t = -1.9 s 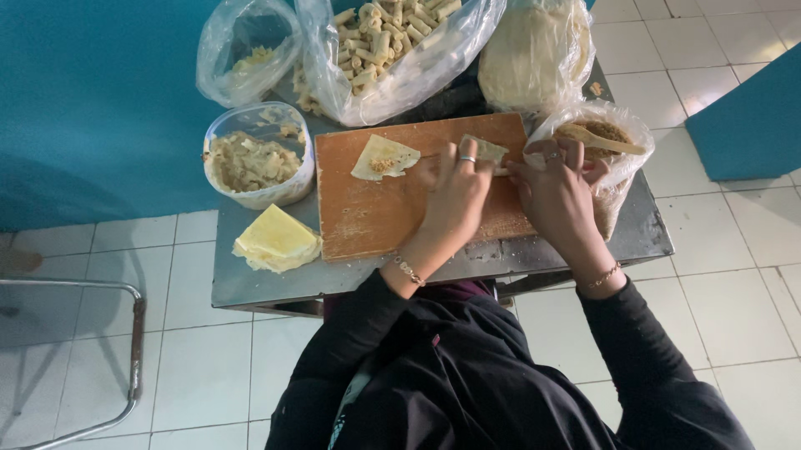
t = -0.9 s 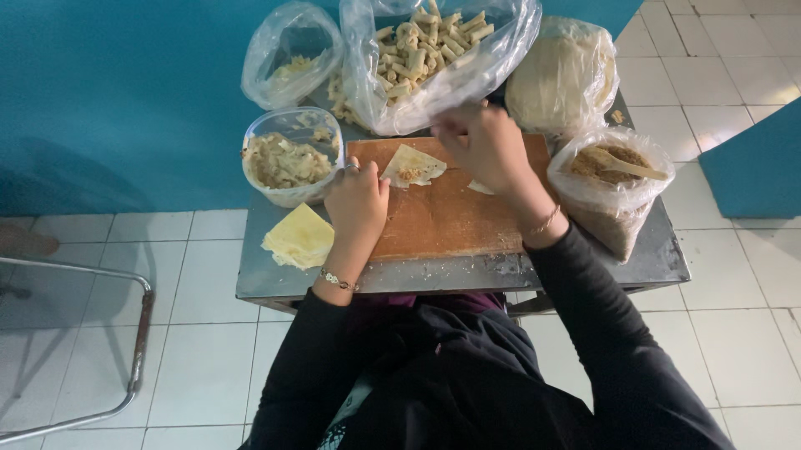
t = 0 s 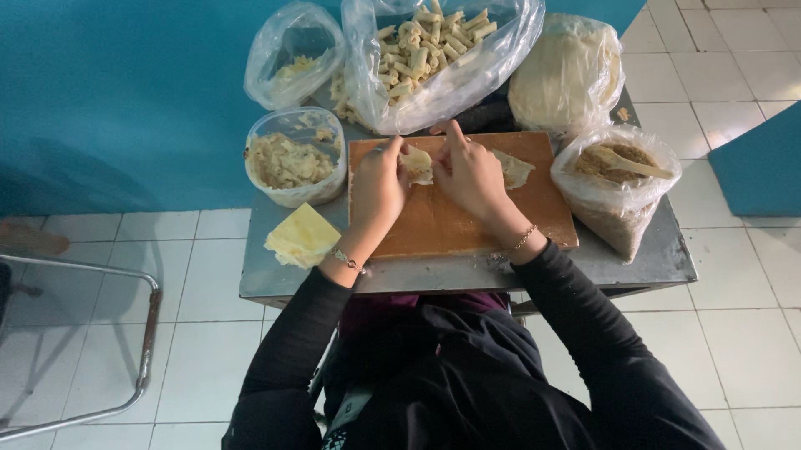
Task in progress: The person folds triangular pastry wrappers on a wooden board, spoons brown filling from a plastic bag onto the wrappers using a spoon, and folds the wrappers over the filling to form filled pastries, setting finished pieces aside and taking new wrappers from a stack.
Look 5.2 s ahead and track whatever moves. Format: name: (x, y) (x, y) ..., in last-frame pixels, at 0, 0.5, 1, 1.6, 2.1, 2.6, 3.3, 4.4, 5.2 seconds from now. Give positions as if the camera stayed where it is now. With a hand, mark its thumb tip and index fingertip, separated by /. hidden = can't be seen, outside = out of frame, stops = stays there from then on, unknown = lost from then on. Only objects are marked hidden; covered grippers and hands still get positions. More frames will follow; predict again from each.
left hand: (400, 163)/(404, 149) (407, 170)/(416, 151) (409, 175)/(407, 175) (412, 173)/(408, 174) (411, 168)/(410, 165) (407, 178)/(400, 173) (403, 171)/(401, 169) (399, 163)/(400, 155) (399, 163)/(399, 150)
right hand: (437, 164)/(438, 132) (422, 167)/(420, 120) (430, 186)/(412, 134) (428, 166)/(420, 159) (425, 168)/(420, 164) (430, 174)/(415, 166) (424, 166)/(417, 164) (421, 163)/(415, 158) (428, 163)/(415, 153)

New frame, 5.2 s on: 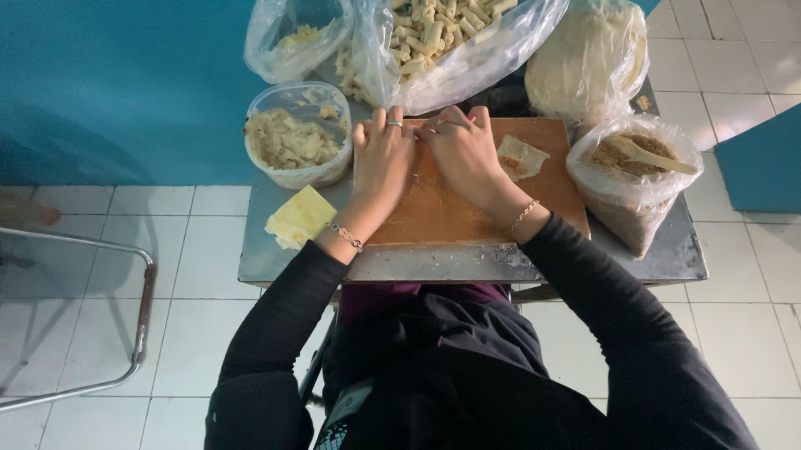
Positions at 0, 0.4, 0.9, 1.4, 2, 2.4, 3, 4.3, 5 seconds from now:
pastry wrapper with brown filling: (521, 157) (521, 157) (521, 157) (521, 157) (521, 157) (521, 157) (540, 161) (545, 171) (561, 169)
left hand: (404, 144)/(405, 130) (404, 142)/(402, 130) (393, 141)/(395, 112) (388, 177)/(387, 146) (462, 173)/(450, 169) (467, 156)/(471, 154) (481, 170)/(488, 163) (498, 164)/(497, 151) (510, 152)/(512, 136)
right hand: (434, 145)/(421, 134) (432, 139)/(416, 122) (435, 127)/(414, 113) (442, 125)/(434, 114) (500, 90)/(493, 69) (540, 148)/(547, 135) (538, 154)/(546, 149) (516, 157)/(499, 115) (531, 159)/(536, 113)

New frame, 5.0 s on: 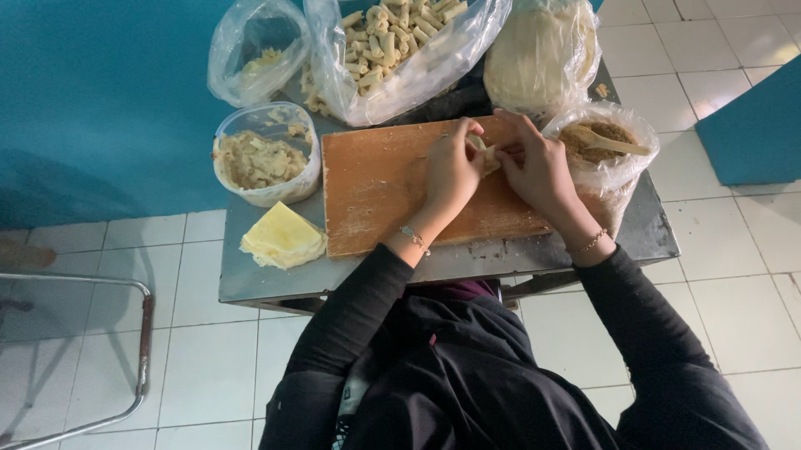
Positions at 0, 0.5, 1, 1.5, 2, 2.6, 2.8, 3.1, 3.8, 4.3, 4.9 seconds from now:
pastry wrapper with brown filling: (486, 155) (486, 155) (482, 155) (481, 150) (477, 149) (476, 147) (475, 147) (475, 144) (475, 142) (474, 141) (472, 135)
left hand: (480, 149)/(480, 133) (486, 158)/(484, 134) (469, 165)/(472, 161) (479, 166)/(473, 161) (481, 155)/(466, 156) (466, 159)/(469, 152) (467, 160)/(467, 155) (465, 153)/(468, 148) (462, 154)/(456, 157) (456, 157)/(456, 158) (456, 151)/(464, 137)
right hand: (499, 153)/(498, 109) (497, 159)/(492, 111) (501, 176)/(483, 126) (494, 163)/(491, 143) (488, 155)/(480, 150) (492, 169)/(483, 155) (486, 159)/(482, 152) (486, 157)/(478, 154) (485, 154)/(475, 149) (484, 147)/(475, 142) (487, 145)/(476, 131)

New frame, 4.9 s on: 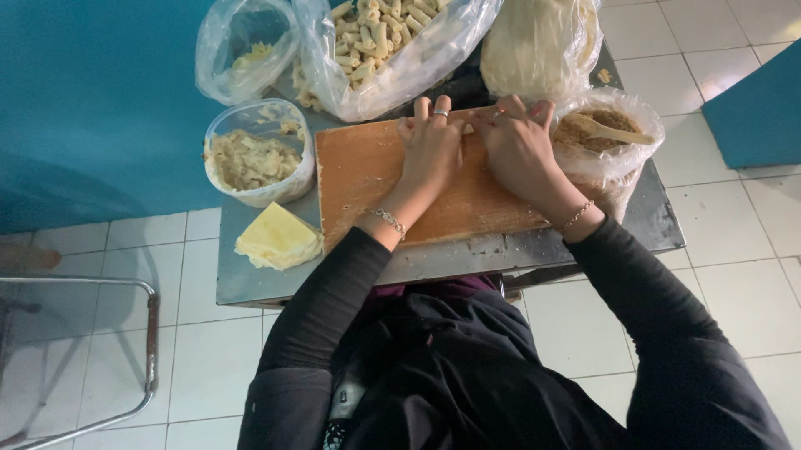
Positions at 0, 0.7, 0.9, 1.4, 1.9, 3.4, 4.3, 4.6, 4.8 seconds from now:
triangular pastry wrapper: hidden hidden hidden hidden hidden hidden (466, 207) (539, 152) (500, 191)
triangular pastry wrapper: hidden hidden hidden (287, 216) (288, 225) (387, 238) (374, 249) (378, 244) (383, 244)
left hand: (456, 142)/(464, 128) (355, 190)/(370, 167) (299, 200)/(308, 183) (282, 217)/(264, 210) (276, 222)/(267, 219) (410, 259)/(376, 210) (354, 247)/(350, 215) (353, 239)/(349, 215) (361, 237)/(357, 217)
right hand: (487, 135)/(476, 121) (477, 118)/(473, 119) (468, 117)/(468, 110) (405, 54)/outside (396, 219)/(384, 185) (420, 249)/(415, 241) (495, 199)/(478, 185) (548, 176)/(548, 164) (527, 205)/(524, 198)

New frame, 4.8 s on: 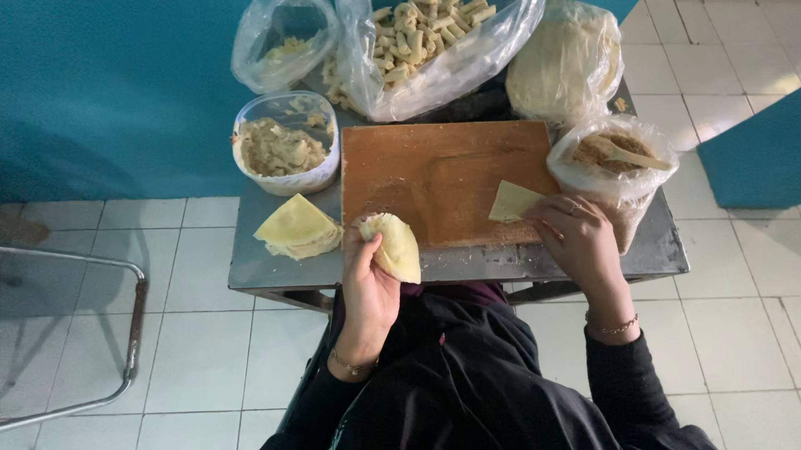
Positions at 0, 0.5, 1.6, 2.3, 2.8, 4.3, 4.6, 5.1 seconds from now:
triangular pastry wrapper: hidden hidden (453, 234) (454, 195) (450, 208) stops
triangular pastry wrapper: (393, 245) (400, 243) (422, 250) (361, 242) (399, 244) (416, 253) (419, 263) (411, 260)
left hand: (373, 236)/(370, 217) (386, 240)/(381, 218) (413, 260)/(402, 236) (337, 254)/(317, 243) (393, 247)/(379, 226) (424, 264)/(421, 235) (419, 261)/(417, 232) (398, 261)/(382, 246)
right hand: (532, 220)/(530, 213) (525, 233)/(530, 220) (476, 223)/(466, 227) (460, 210)/(463, 212) (442, 249)/(446, 224) (432, 258)/(435, 249) (432, 260)/(433, 253) (461, 232)/(449, 232)

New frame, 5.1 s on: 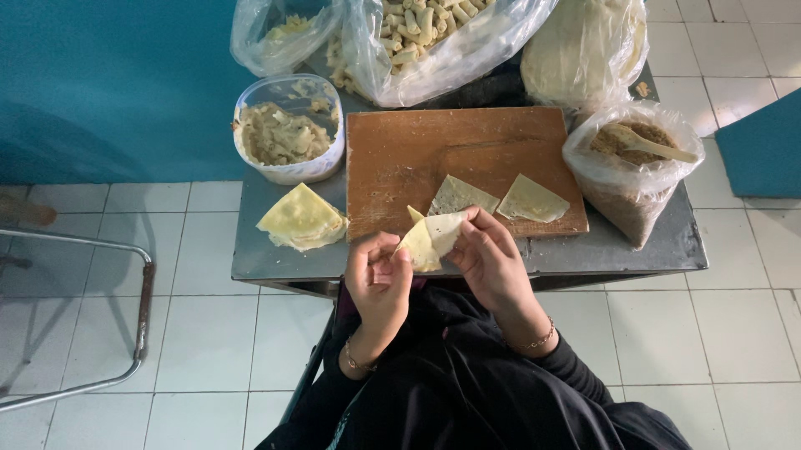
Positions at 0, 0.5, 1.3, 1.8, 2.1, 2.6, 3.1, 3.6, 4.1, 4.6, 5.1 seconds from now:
triangular pastry wrapper: (441, 231) (520, 182) (387, 202) stops
triangular pastry wrapper: hidden hidden hidden (399, 225) (451, 183) (484, 144) (493, 152) stops
triangular pastry wrapper: (419, 251) (350, 253) (356, 229) (401, 238) (387, 230) (378, 241) (383, 237) (408, 152) (403, 152) (395, 151) (395, 151)
left hand: (406, 252)/(391, 237) (324, 247)/(303, 247) (349, 224)/(347, 201) (392, 241)/(378, 212) (359, 250)/(336, 231) (374, 236)/(366, 224) (378, 249)/(363, 241) (320, 214)/(294, 196) (255, 221)/(249, 214) (203, 233)/(203, 231) (229, 230)/(223, 223)
right hand: (471, 224)/(459, 224) (554, 171)/(536, 166) (391, 229)/(386, 199) (423, 210)/(415, 211) (484, 174)/(463, 172) (484, 155)/(493, 148) (409, 219)/(400, 212) (430, 137)/(436, 133) (384, 139)/(368, 117) (243, 147)/(251, 123) (271, 122)/(265, 105)

